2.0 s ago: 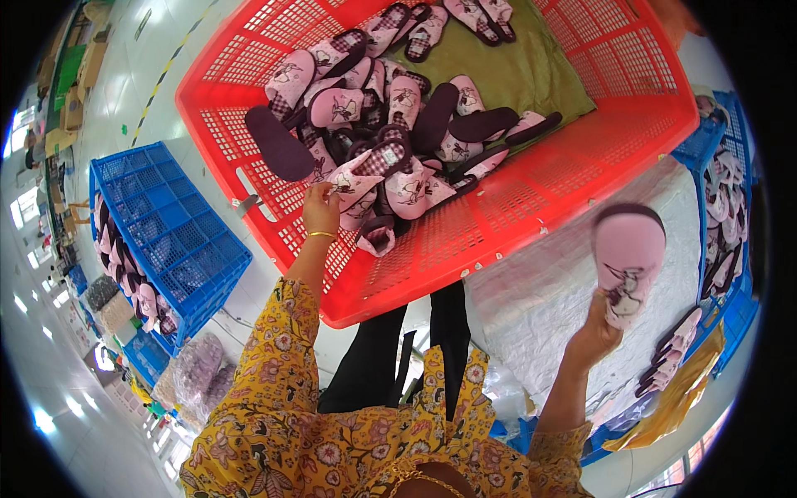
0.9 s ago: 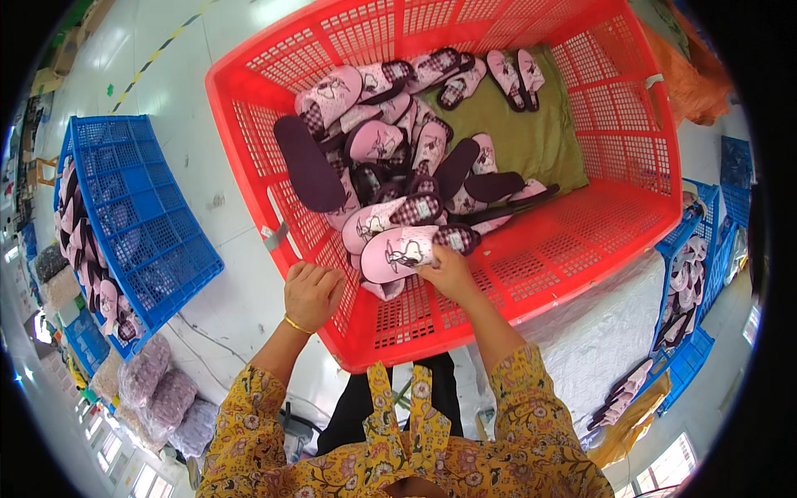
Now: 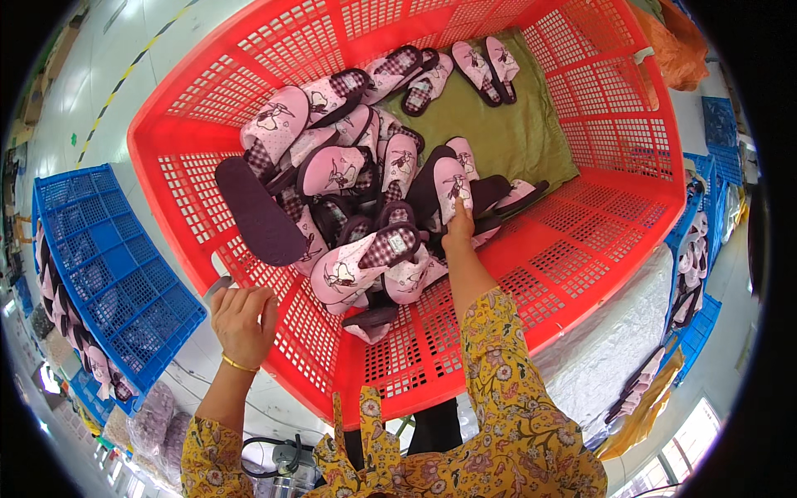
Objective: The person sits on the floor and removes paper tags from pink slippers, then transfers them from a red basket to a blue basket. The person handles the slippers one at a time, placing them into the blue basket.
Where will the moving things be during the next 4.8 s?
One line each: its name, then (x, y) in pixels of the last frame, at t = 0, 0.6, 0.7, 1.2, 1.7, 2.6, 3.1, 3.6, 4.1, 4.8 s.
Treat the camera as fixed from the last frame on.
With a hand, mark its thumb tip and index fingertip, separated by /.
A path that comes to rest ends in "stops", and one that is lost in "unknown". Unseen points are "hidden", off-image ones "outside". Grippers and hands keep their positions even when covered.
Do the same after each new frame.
pink slipper with plaid insole: (453, 193) (432, 190) (429, 194) stops
pink slipper with dark purple sole: (491, 193) (491, 193) (491, 193) (484, 195) (475, 203) (480, 194) (462, 188) (474, 172) stops
pink slipper with plaid insole: (406, 271) (406, 271) (406, 271) (406, 271) (406, 271) (406, 271) (406, 271) (406, 271) (405, 274) (462, 194)
right hand: (459, 197)/(452, 197) (425, 200)/(425, 211) (439, 203)/(439, 215) (470, 196)/(497, 204) (476, 191)/(483, 183) (492, 181)/(494, 193) (480, 232)/(479, 236) (451, 244)/(454, 238) (427, 270)/(417, 260) (472, 202)/(469, 206)

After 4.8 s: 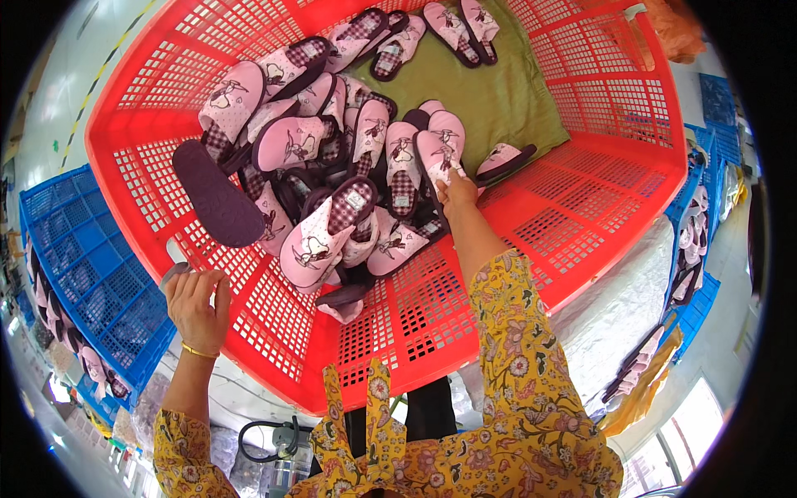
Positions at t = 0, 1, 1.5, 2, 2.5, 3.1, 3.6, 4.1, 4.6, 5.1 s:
pink slipper with plaid insole: (402, 166) (402, 166) (402, 166) (402, 166) (405, 145) (482, 221) (645, 356) (660, 322) (657, 330) (657, 330)
pink slipper with plaid insole: (326, 233) (326, 226) (412, 98) (443, 71) stops
pink slipper with plaid insole: (441, 161) (427, 176) stops
pink slipper with plaid insole: hidden hidden (358, 219) (375, 209) (376, 158) (407, 308) (632, 343) (646, 326) (648, 361) (648, 361)
left hand: (223, 279)/(219, 278) (224, 277)/(221, 275) (225, 275)/(221, 275) (225, 276)/(221, 275) (224, 279)/(221, 278) (219, 266)/(216, 263) (427, 335)/(422, 307) (426, 322)/(413, 304) (425, 357)/(427, 336) (377, 384)/(367, 361)
right hand: (452, 168)/(449, 173) (323, 224)/(329, 207) (363, 249)/(362, 235) (397, 195)/(399, 200) (393, 164)/(391, 162) (441, 275)/(438, 249) (638, 352)/(642, 345) (640, 340)/(637, 335) (493, 273)/(493, 261) (444, 225)/(447, 222)

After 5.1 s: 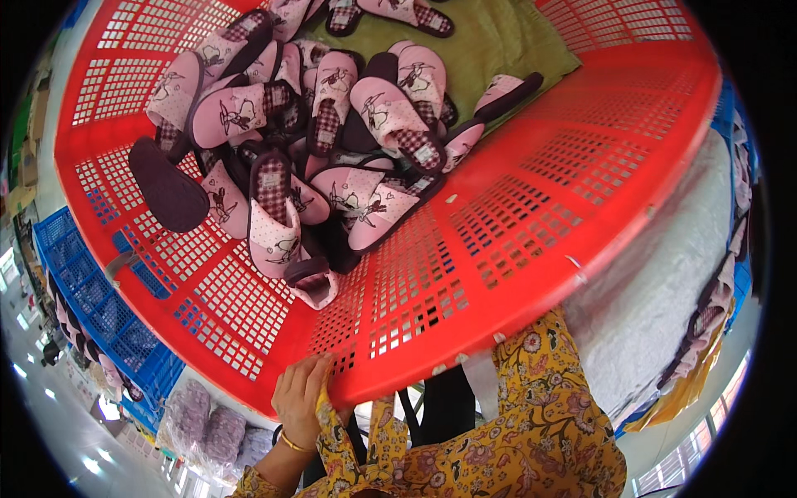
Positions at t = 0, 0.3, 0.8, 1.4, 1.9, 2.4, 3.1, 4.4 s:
pink slipper with plaid insole: hidden hidden (397, 397) (340, 338) (332, 188) (318, 186) (271, 13) (313, 199)
pink slipper with plaid insole: (273, 214) (273, 214) (273, 214) (273, 214) (273, 214) (274, 215) (111, 246) (275, 251)
left hand: (347, 387)/(328, 358) (330, 379)/(329, 360) (365, 390)/(347, 364) (157, 249)/(148, 236) (158, 249)/(153, 245) (158, 250)/(153, 248) (161, 242)/(156, 241) (152, 242)/(146, 238)
right hand: (452, 184)/(456, 182) (442, 184)/(447, 185) (392, 363)/(404, 363) (375, 409)/(426, 375) (343, 207)/(346, 192) (311, 224)/(316, 214) (344, 130)/(342, 144) (326, 213)/(331, 219)

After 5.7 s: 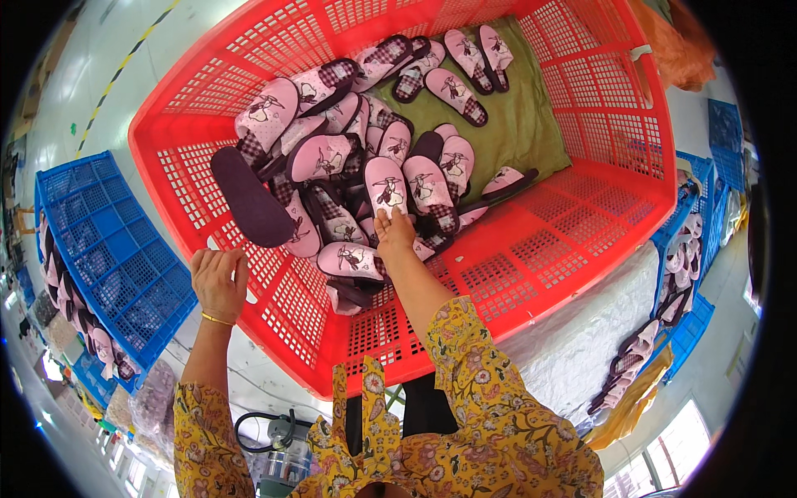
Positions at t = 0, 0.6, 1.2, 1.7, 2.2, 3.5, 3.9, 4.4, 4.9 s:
pink slipper with plaid insole: (387, 189) (382, 136) (338, 122) (344, 125) (361, 183) (376, 127) (379, 128) (451, 118) (430, 100)
pink slipper with plaid insole: (324, 158) (324, 158) (324, 158) (303, 141) (317, 202) (357, 198) stops
right hand: (396, 206)/(395, 206) (390, 161)/(389, 158) (353, 157)/(355, 139) (338, 146)/(350, 146) (352, 203)/(365, 204) (374, 139)/(379, 153) (384, 147)/(392, 148) (446, 132)/(452, 133) (425, 119)/(434, 112)

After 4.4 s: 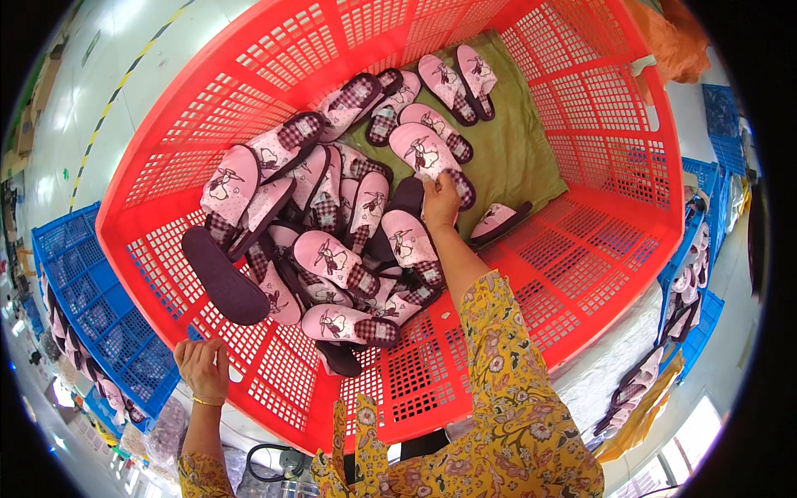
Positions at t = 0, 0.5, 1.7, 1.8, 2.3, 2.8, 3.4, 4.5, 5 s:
pink slipper with plaid insole: (430, 162) (407, 142) (413, 142) (417, 137) (426, 136) (527, 246) (639, 368) (662, 331) (662, 331)
pink slipper with plaid insole: hidden (361, 162) (367, 152) (373, 145) (377, 148) (468, 343) (639, 375) (643, 400) hidden
pink slipper with plaid insole: (326, 189) (326, 189) (326, 189) (341, 181) (345, 194) (374, 177) stops
left hand: (220, 345)/(219, 344) (220, 347)/(218, 345) (218, 350)/(217, 346) (219, 351)/(217, 347) (220, 347)/(219, 346) (219, 334)/(218, 336) (212, 319)/(211, 322) (223, 335)/(219, 337) (223, 342)/(221, 344)
right hand: (426, 178)/(432, 179) (402, 165)/(412, 156) (390, 162)/(417, 166) (396, 157)/(427, 157) (406, 154)/(409, 153) (500, 305)/(510, 281) (635, 372)/(632, 378) (416, 244)/(414, 240) (381, 160)/(384, 163)

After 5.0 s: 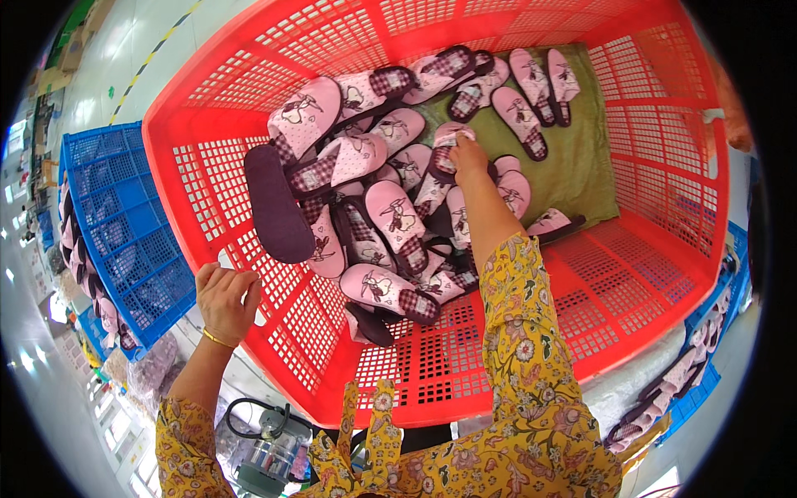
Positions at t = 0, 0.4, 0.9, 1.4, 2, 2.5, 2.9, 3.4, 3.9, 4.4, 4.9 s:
pink slipper with plaid insole: (387, 293) (387, 293) (387, 293) (387, 293) (387, 293) (387, 293) (387, 293) (381, 283) (397, 279) (398, 249) (421, 265)
pink slipper with plaid insole: (396, 224) (396, 224) (393, 214) (387, 214) (653, 390) (648, 367) (663, 386) stops
pink slipper with plaid insole: (450, 149) (448, 152) (391, 266) (368, 264) (611, 412) (621, 370) (638, 390) (631, 404) stops
pink slipper with dark purple sole: (278, 205) (278, 205) (278, 205) (278, 205) (278, 205) (278, 205) (278, 205) (278, 205) (278, 205) (274, 204) (256, 171)
left hand: (255, 280)/(253, 281) (253, 283)/(252, 281) (254, 280)/(252, 280) (256, 281)/(252, 281) (251, 261)/(246, 265) (250, 255)/(244, 258) (256, 259)/(250, 259) (264, 273)/(261, 274) (264, 280)/(259, 281) (289, 267)/(292, 228) (256, 197)/(255, 164)
right hand: (454, 135)/(456, 140) (458, 131)/(471, 134) (413, 241)/(412, 240) (393, 238)/(389, 235) (614, 424)/(622, 400) (642, 378)/(640, 370) (622, 410)/(624, 404) (398, 285)/(410, 279) (403, 282)/(414, 270) (413, 257)/(420, 249) (434, 273)/(441, 264)

